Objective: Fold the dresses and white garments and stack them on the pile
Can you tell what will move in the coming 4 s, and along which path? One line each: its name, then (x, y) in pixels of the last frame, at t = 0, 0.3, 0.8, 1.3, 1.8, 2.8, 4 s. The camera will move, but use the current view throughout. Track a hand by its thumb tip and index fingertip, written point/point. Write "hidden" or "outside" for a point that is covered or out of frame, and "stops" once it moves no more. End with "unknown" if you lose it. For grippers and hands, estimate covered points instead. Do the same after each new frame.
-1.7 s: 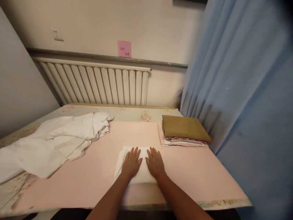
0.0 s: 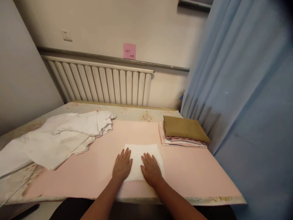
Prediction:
right hand: (142, 166)/(141, 157) (146, 166)/(145, 157) (146, 174)/(147, 163) (148, 174)/(149, 162) (148, 173)/(151, 161) stops

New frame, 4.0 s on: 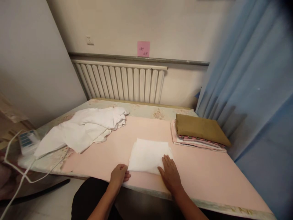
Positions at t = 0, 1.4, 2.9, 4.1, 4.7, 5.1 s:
folded white garment: (150, 156) (150, 156) (150, 156) (151, 155) (185, 122) (202, 116)
left hand: (127, 166)/(128, 168) (152, 156)/(153, 148) (146, 154)/(146, 146) (139, 150)/(137, 152) (175, 119)/(173, 113) (191, 112)/(191, 106)
right hand: (160, 167)/(162, 158) (160, 166)/(162, 158) (150, 155)/(151, 148) (166, 155)/(166, 156) (206, 122)/(204, 117) (221, 115)/(220, 112)

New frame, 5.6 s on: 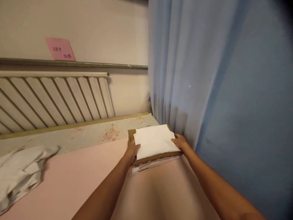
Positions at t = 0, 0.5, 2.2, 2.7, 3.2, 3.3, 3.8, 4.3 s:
left hand: (141, 146)/(141, 141) (151, 132)/(149, 125) outside/(83, 209) outside outside outside outside outside
right hand: (171, 137)/(172, 133) (158, 127)/(157, 121) (142, 161)/(140, 152) outside outside outside outside outside

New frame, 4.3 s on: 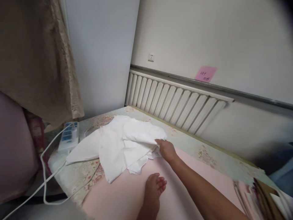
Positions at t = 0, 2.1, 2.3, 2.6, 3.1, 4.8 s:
white dress with ties: (144, 145) (199, 216) (193, 211) (183, 209) outside (207, 187)
left hand: (157, 174)/(158, 174) (169, 175)/(169, 173) (168, 174)/(167, 169) (166, 174)/(162, 167) (178, 186)/(178, 174) (176, 180)/(173, 178)
right hand: (160, 145)/(154, 141) (217, 188)/(214, 185) (197, 169)/(198, 168) (173, 161)/(177, 158) (174, 172)/(173, 168) (214, 210)/(214, 205)

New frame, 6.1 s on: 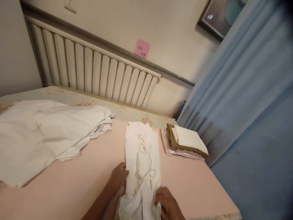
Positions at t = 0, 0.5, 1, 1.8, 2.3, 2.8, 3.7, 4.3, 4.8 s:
white dress with ties: (142, 169) (147, 173) (149, 175) (150, 173) (150, 173) (150, 173) (153, 175) stops
left hand: (128, 172)/(128, 171) (129, 182)/(124, 188) (119, 207)/(120, 206) (137, 191)/(136, 177) (141, 216)/(140, 197) outside/(151, 215) outside/(150, 216) (147, 215)/(144, 210) outside
right hand: (160, 207)/(156, 209) (174, 194)/(172, 201) (183, 206)/(180, 199) (166, 195)/(163, 181) (169, 203)/(165, 192) outside/(155, 216) outside outside outside

